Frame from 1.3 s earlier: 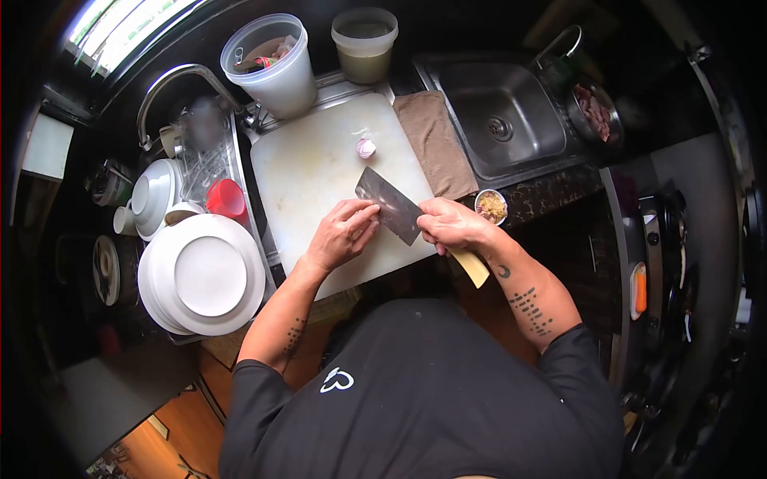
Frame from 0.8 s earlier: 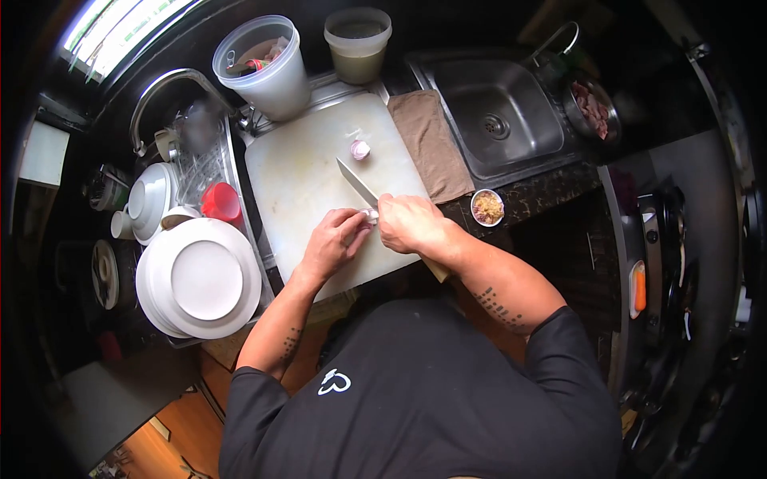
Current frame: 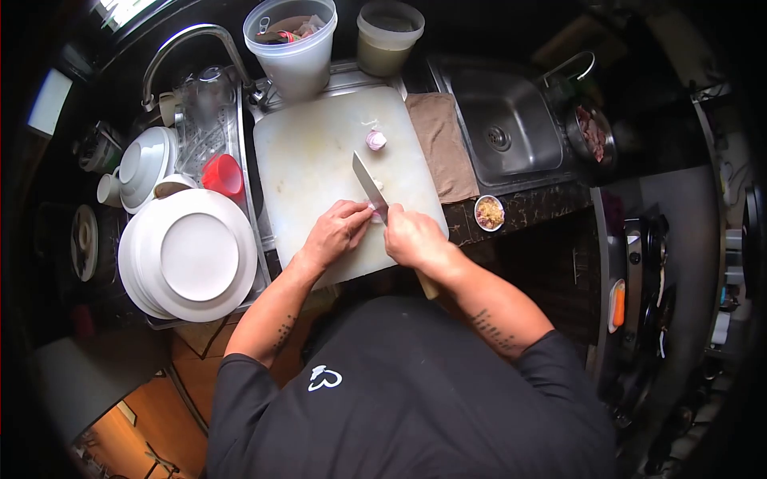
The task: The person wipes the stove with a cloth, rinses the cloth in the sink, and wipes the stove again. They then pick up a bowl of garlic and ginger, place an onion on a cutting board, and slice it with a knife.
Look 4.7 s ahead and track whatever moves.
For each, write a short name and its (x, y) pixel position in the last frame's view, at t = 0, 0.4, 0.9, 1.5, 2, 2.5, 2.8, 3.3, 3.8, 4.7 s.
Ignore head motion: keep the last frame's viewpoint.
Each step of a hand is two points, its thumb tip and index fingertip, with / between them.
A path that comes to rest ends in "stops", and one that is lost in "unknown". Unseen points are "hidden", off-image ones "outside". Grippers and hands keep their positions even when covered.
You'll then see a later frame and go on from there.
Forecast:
cleaver with wooden handle: (378, 200) (371, 193) (365, 200) (363, 203) (358, 204) (355, 204) (362, 197) (385, 204) (399, 205) (433, 196)
red onion half, chopped into pieces: (376, 214) (370, 211) (365, 218) (360, 216) (356, 217) (354, 216) (354, 215) (371, 208) (368, 211) (374, 206)
left hand: (367, 223)/(372, 211) (364, 220)/(365, 211) (362, 231)/(362, 220) (352, 227)/(356, 218) (348, 227)/(352, 220) (345, 224)/(350, 218) (348, 228)/(354, 216) (383, 240)/(348, 190) (389, 229)/(356, 178) (372, 214)/(361, 192)
right hand: (391, 226)/(399, 220) (383, 215)/(391, 210) (379, 229)/(388, 225) (379, 228)/(383, 224) (367, 228)/(375, 225) (369, 227)/(372, 221) (375, 212)/(383, 209) (417, 221)/(414, 211) (423, 231)/(426, 209) (460, 227)/(454, 212)

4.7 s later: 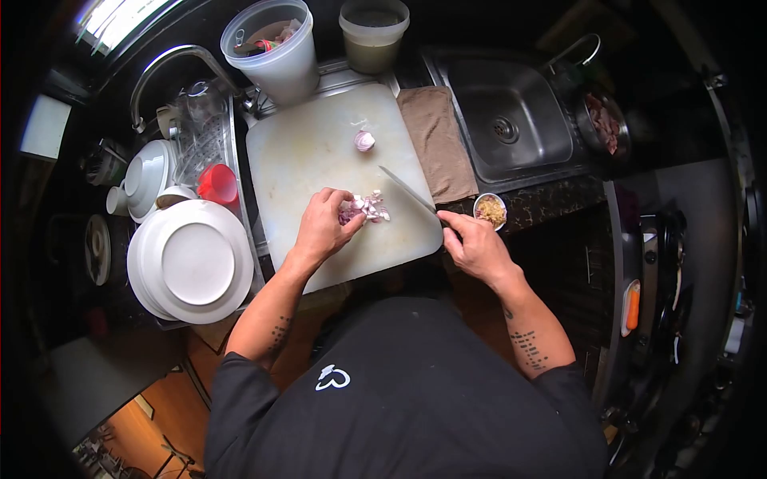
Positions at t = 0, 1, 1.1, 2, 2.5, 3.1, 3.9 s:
cleaver with wooden handle: (419, 199) (353, 199) (354, 200) (382, 199) (404, 224) (380, 231) (408, 212)
left hand: (360, 218)/(348, 196) (350, 219)/(349, 210) (349, 220)/(347, 212) (394, 268)/(382, 213) (380, 239)/(359, 188) (399, 277)/(401, 212) (378, 219)/(364, 185)
right hand: (448, 231)/(443, 215) (375, 216)/(381, 208) (376, 223)/(383, 217) (399, 214)/(398, 227) (425, 238)/(424, 251) (415, 254)/(408, 248) (429, 252)/(425, 228)

